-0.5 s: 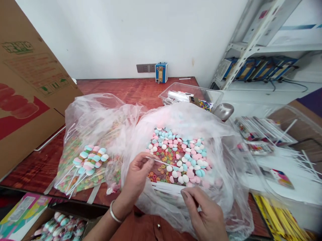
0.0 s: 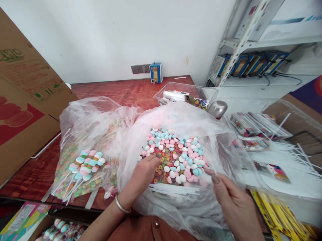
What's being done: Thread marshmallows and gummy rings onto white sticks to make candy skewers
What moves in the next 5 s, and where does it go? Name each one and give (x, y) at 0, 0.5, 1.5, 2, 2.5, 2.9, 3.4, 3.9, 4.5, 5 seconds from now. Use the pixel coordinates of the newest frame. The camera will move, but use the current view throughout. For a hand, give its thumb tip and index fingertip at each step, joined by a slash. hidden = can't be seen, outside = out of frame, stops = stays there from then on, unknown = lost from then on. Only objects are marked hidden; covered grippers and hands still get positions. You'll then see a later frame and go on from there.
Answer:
white skewer stick: (161, 172) (163, 178) (176, 178) (194, 178) (194, 180) (191, 174) (190, 170) (184, 168) (179, 172) (180, 173)
blue and white marshmallow: hidden hidden hidden (168, 163) (173, 168) (174, 166) (179, 166) (177, 162) (172, 157) (174, 160)
left hand: (159, 164)/(164, 164) (149, 179)/(150, 183) (153, 171)/(158, 170) (167, 164)/(171, 162) (169, 170)/(176, 167) (176, 168)/(177, 165) (179, 162)/(179, 163) (179, 165)/(178, 160) (174, 160)/(173, 154) (175, 163)/(176, 157)
right hand: (214, 177)/(207, 170) (175, 187)/(167, 182) (183, 183)/(179, 180) (196, 184)/(195, 184) (196, 185)/(194, 185) (192, 178)/(188, 180) (182, 169)/(182, 172) (185, 169)/(182, 173) (181, 181)/(173, 183) (180, 180)/(181, 193)

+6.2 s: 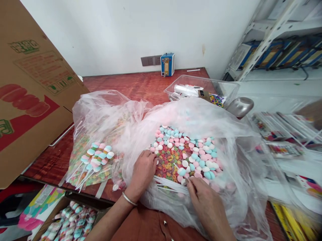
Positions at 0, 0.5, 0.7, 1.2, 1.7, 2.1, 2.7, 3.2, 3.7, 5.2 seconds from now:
white skewer stick: (183, 173) (175, 170) (175, 170) (181, 172) (179, 175) (183, 177) (194, 174) (211, 179) (207, 179) (197, 182)
blue and white marshmallow: (182, 172) (174, 169) (174, 168) (179, 171) (177, 173) (182, 175) (194, 172) (210, 176) (206, 177) (196, 181)
pink and white marshmallow: hidden hidden hidden hidden hidden hidden hidden (177, 152) (186, 162) (188, 159)
red gummy ring: hidden (166, 160) (170, 166) (170, 167) (171, 168) (177, 170) hidden hidden hidden (195, 176)
left hand: (155, 158)/(158, 158) (166, 160)/(166, 162) (168, 165)/(170, 165) (166, 168)/(168, 170) (173, 166)/(169, 165) (178, 171)/(176, 170) (172, 153)/(173, 153) (172, 153)/(177, 152) (182, 164)/(187, 161) (190, 166)/(189, 158)
right hand: (189, 180)/(187, 186) (182, 179)/(179, 181) (182, 178)/(178, 182) (187, 180)/(184, 186) (185, 182)/(181, 188) (192, 187)/(183, 177) (195, 179)/(192, 185) (211, 185)/(209, 194) (206, 184)/(203, 190) (198, 188)/(191, 194)

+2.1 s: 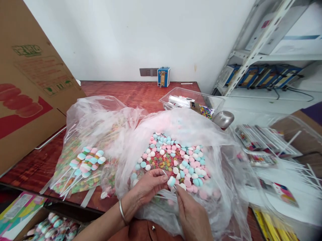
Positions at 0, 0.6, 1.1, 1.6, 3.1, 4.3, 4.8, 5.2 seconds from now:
white skewer stick: (173, 183) (183, 180) (199, 185) (195, 185) (185, 188) (179, 184) (175, 181) (179, 185)
blue and white marshmallow: (172, 182) (183, 178) (198, 183) (194, 183) (185, 187) (178, 182) (175, 182) (180, 187)
pink and white marshmallow: hidden hidden (168, 159) (176, 168) (178, 166) (174, 173) (170, 173) (176, 177)
red gummy ring: (167, 176) hidden hidden hidden (184, 182) hidden (173, 178) (178, 182)
left hand: (168, 177)/(166, 177) (163, 160)/(164, 160) (164, 159)/(168, 159) (172, 171)/(178, 168) (179, 172)/(179, 165) (175, 163)/(180, 169) (165, 167)/(171, 166) (152, 186)/(151, 189)
right hand: (181, 194)/(173, 184) (183, 185)/(181, 192) (198, 191)/(196, 200) (194, 190)/(191, 197) (186, 194)/(179, 200) (183, 193)/(178, 196) (179, 189)/(177, 198) (181, 192)/(179, 201)

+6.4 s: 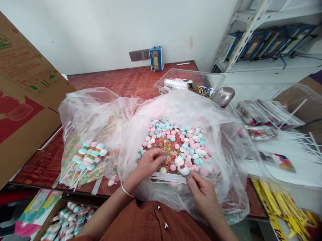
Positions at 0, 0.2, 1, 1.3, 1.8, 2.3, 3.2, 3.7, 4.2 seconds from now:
white skewer stick: (184, 169) (187, 168) (186, 168) (183, 168) (183, 167) (182, 167) (200, 162) stops
blue and white marshmallow: (185, 171) (188, 170) (187, 170) (185, 171) (185, 170) (182, 169) (200, 165) stops
pink and white marshmallow: (180, 161) (182, 160) (181, 161) (178, 162) (178, 161) (178, 161) (197, 155) (196, 155) (195, 153)
red gummy ring: (182, 167) (185, 165) (184, 165) (181, 166) (181, 166) (180, 165) (199, 160) (198, 159) (197, 158)
yellow-orange gummy ring: hidden hidden hidden (172, 153) (174, 156) (176, 156) (195, 151) (194, 150) (193, 149)
left hand: (166, 157)/(168, 155) (170, 161)/(173, 164) (171, 158)/(171, 160) (171, 152)/(171, 153) (175, 154)/(172, 155) (176, 150)/(183, 157) (171, 138)/(174, 139) (173, 145)/(179, 144) (175, 151)/(179, 148)
right hand: (187, 176)/(186, 185) (190, 176)/(189, 183) (190, 176)/(190, 185) (187, 175)/(186, 183) (188, 176)/(185, 183) (187, 177)/(181, 176) (202, 171)/(197, 177) (202, 170)/(199, 177) (199, 168)/(196, 175)

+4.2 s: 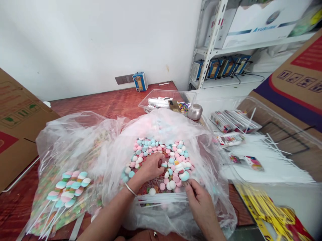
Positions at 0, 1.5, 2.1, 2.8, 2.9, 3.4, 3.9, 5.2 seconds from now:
white skewer stick: (184, 173) (173, 180) (165, 174) (122, 180) (73, 181) (67, 183) (67, 192) (67, 192)
white skewer stick: hidden hidden hidden hidden hidden hidden (159, 186) (190, 180)
blue and white marshmallow: (185, 176) (174, 186) (166, 178) (119, 192) hidden hidden hidden hidden
pink and white marshmallow: (180, 167) (170, 175) (161, 170) (116, 181) hidden hidden hidden hidden
pastel two-tone marshmallow: (164, 165) (165, 164) (159, 161) (106, 171) (65, 175) hidden hidden hidden
red gummy ring: (182, 172) (172, 180) (164, 174) hidden hidden hidden hidden hidden
yellow-orange gummy ring: (177, 163) (167, 170) (160, 165) hidden hidden hidden hidden hidden
left hand: (162, 168)/(165, 164) (166, 169)/(168, 162) (155, 155)/(160, 161) (109, 169)/(112, 164) (79, 170)/(77, 165) (71, 174)/(69, 169) (159, 185)/(162, 185) (166, 175)/(169, 169)
right hand: (185, 183)/(184, 191) (175, 191)/(175, 203) (169, 185)/(165, 187) (144, 189)/(139, 189) (151, 188)/(149, 191) (165, 193)/(165, 199) (166, 190)/(167, 196) (190, 183)/(185, 183)

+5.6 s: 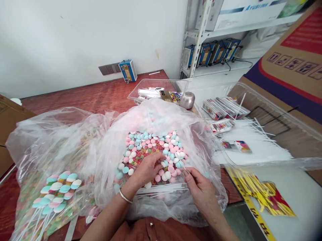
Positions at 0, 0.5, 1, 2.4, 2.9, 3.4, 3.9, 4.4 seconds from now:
white skewer stick: (184, 169) (180, 167) (173, 162) (173, 164) (177, 171) (171, 174) (168, 176) (166, 180)
blue and white marshmallow: (164, 163) (166, 165) (164, 166) (173, 160) (176, 168) (169, 171) (167, 173) (164, 178)
small gummy ring: hidden hidden hidden hidden hidden (164, 166) (164, 169) (160, 174)
left hand: (159, 165)/(166, 159) (163, 168)/(165, 166) (167, 170)/(166, 162) (157, 169)/(162, 160) (163, 163)/(164, 166) (164, 164)/(165, 162) (151, 177)/(152, 180) (157, 172)/(156, 173)
right hand: (185, 172)/(180, 172) (180, 171)/(175, 172) (170, 164)/(166, 165) (174, 170)/(175, 179) (179, 178)/(181, 188) (175, 180)/(176, 190) (172, 184)/(175, 195) (168, 188)/(171, 199)

